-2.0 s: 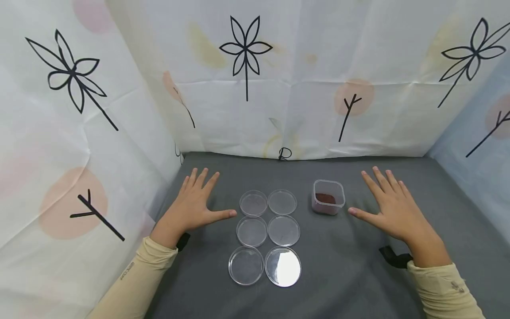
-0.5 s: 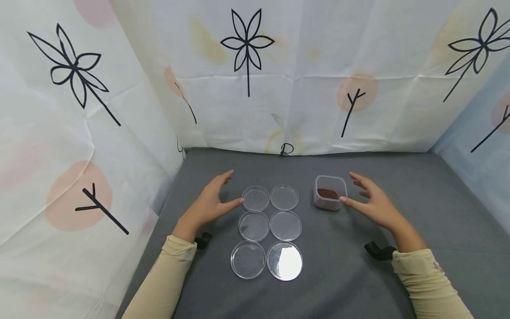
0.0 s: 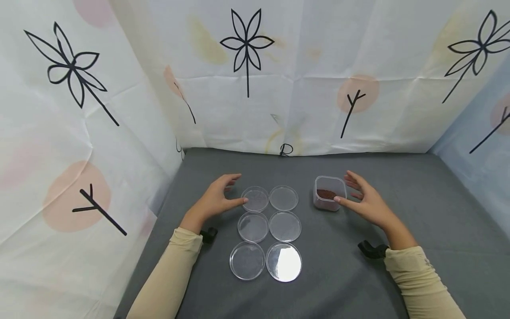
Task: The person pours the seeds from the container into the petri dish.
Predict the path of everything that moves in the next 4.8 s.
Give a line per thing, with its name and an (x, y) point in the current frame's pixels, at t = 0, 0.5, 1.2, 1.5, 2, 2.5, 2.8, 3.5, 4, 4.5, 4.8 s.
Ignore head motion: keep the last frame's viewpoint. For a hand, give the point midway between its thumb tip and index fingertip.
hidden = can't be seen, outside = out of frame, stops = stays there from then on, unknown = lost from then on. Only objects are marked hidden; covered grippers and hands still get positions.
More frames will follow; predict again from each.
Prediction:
clear square plastic seed container: (330, 193) (330, 193) (330, 193) (330, 193) (330, 193) (329, 193) (329, 193) (328, 193) (323, 186) (300, 180) (289, 179)
left hand: (242, 189) (245, 192) (248, 196) stops
right hand: (342, 185) (338, 186) (338, 186) (338, 185) (338, 187) (337, 189) (337, 189) (335, 191) (327, 185) (304, 181) (293, 179)

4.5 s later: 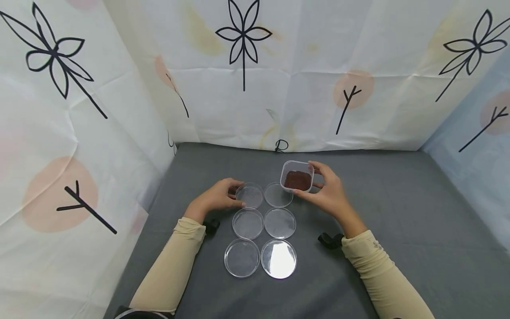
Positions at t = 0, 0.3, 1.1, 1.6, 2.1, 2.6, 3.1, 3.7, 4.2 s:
clear square plastic seed container: (297, 177) (286, 175) (271, 177) (265, 179) (262, 181) stops
right hand: (301, 178) (289, 175) (270, 177) (262, 180) (258, 182) (257, 184) stops

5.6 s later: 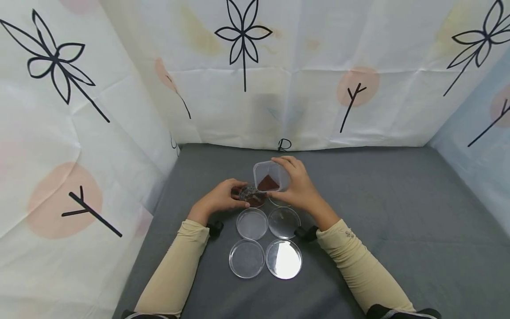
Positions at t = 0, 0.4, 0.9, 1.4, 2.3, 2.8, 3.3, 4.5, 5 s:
clear square plastic seed container: (270, 177) (294, 174) (322, 180) (339, 186) (346, 190) stops
right hand: (269, 176) (298, 172) (328, 178) (346, 183) (354, 188) (355, 189) (352, 183) (290, 192) (288, 193)

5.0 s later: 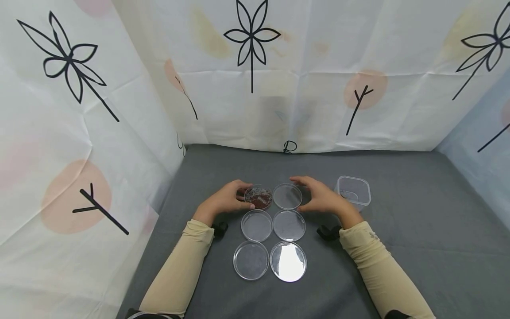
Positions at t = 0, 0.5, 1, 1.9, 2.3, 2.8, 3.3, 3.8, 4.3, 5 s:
clear round petri dish lid: (288, 196) (288, 196) (288, 196) (291, 192) (294, 186) (295, 184) (292, 191) (275, 195) (268, 193) (263, 195)
right hand: (294, 195) (292, 194) (291, 195) (290, 186) (291, 182) (289, 185) (283, 194) (273, 200) (265, 199) (262, 199)

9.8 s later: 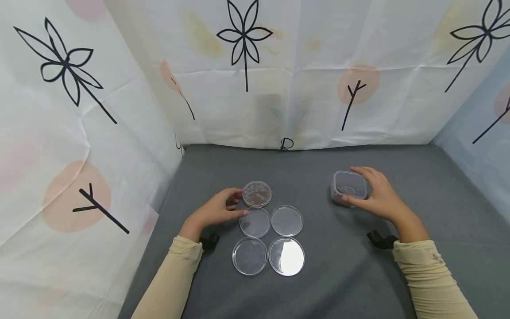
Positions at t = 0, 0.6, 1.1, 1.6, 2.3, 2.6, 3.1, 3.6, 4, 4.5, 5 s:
clear square plastic seed container: (349, 188) (349, 188) (349, 188) (349, 188) (348, 187) (349, 188) (344, 183) (323, 183) (308, 187) (289, 194) (276, 200)
left hand: (244, 202) (245, 218) (245, 221) stops
right hand: (347, 184) (348, 185) (349, 185) (350, 185) (351, 186) (352, 186) (348, 182) (326, 184) (312, 188) (290, 195) (277, 200)

